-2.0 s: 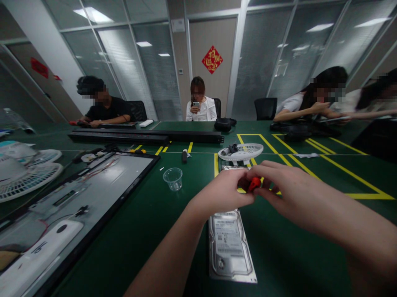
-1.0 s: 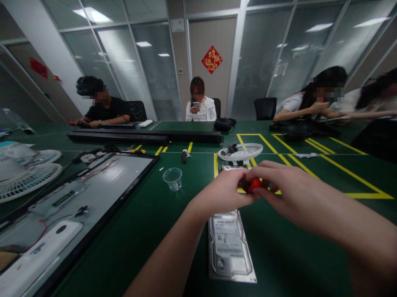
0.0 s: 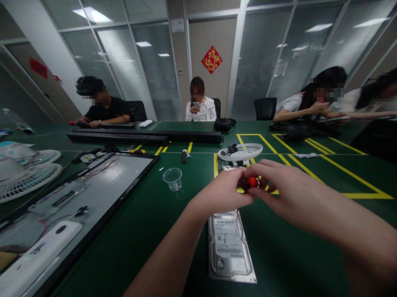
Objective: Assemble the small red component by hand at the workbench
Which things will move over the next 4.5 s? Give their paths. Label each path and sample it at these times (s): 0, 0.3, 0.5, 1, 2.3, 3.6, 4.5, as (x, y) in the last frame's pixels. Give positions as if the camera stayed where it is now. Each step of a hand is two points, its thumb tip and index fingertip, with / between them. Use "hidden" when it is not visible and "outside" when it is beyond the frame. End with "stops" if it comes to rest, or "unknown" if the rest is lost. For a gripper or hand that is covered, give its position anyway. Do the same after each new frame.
left hand: (252, 197)/(258, 186) (259, 200)/(257, 188) (255, 197)/(259, 188) (254, 197)/(259, 187) (256, 200)/(258, 190) (260, 201)/(258, 189) (261, 202)/(261, 188)
right hand: (255, 186)/(244, 183) (252, 186)/(253, 185) (256, 185)/(247, 183) (257, 185)/(245, 183) (252, 188)/(251, 184) stops

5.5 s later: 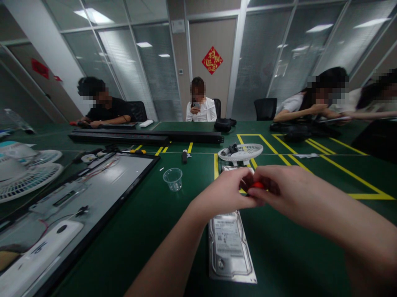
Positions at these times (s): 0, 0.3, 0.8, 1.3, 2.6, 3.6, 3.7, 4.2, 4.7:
left hand: (263, 203)/(260, 189) (254, 199)/(260, 186) (254, 199)/(259, 185) (256, 198)/(260, 183) (254, 199)/(259, 187) (255, 199)/(261, 183) stops
right hand: (254, 189)/(252, 187) (260, 188)/(245, 185) (258, 187)/(244, 185) (258, 185)/(243, 182) (254, 186)/(248, 185) (255, 185)/(244, 183) (257, 183)/(245, 183) (259, 184)/(243, 182) (258, 183)/(242, 180)

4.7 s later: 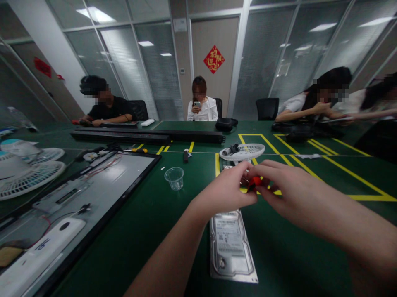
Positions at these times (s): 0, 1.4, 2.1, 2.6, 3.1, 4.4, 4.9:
right hand: (260, 183)/(244, 180) (258, 184)/(246, 185) (253, 186)/(250, 185) (253, 185)/(251, 183) (253, 186)/(249, 184) stops

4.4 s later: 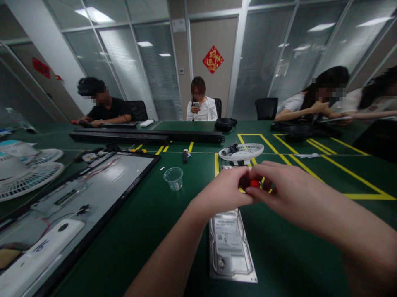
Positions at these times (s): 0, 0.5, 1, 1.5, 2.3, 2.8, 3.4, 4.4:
left hand: (254, 198)/(259, 188) (255, 199)/(260, 187) (255, 197)/(259, 186) (255, 197)/(258, 184) (254, 196)/(257, 182) (255, 195)/(257, 180) (256, 195)/(257, 183) (258, 196)/(258, 185)

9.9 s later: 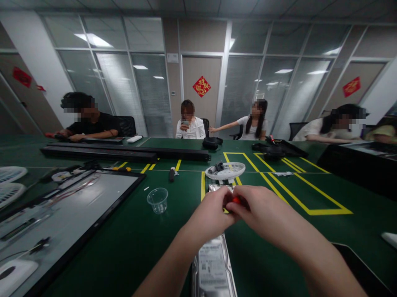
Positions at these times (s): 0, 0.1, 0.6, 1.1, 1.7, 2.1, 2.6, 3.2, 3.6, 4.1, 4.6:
right hand: (233, 204)/(232, 205) (238, 208)/(229, 205) (240, 207)/(228, 204) (241, 204)/(229, 204) (235, 202)/(233, 206) (238, 203)/(231, 205) (237, 203)/(232, 206) (235, 205)/(234, 205) (233, 202)/(233, 206) (234, 204)/(234, 206) (236, 205)/(234, 204)

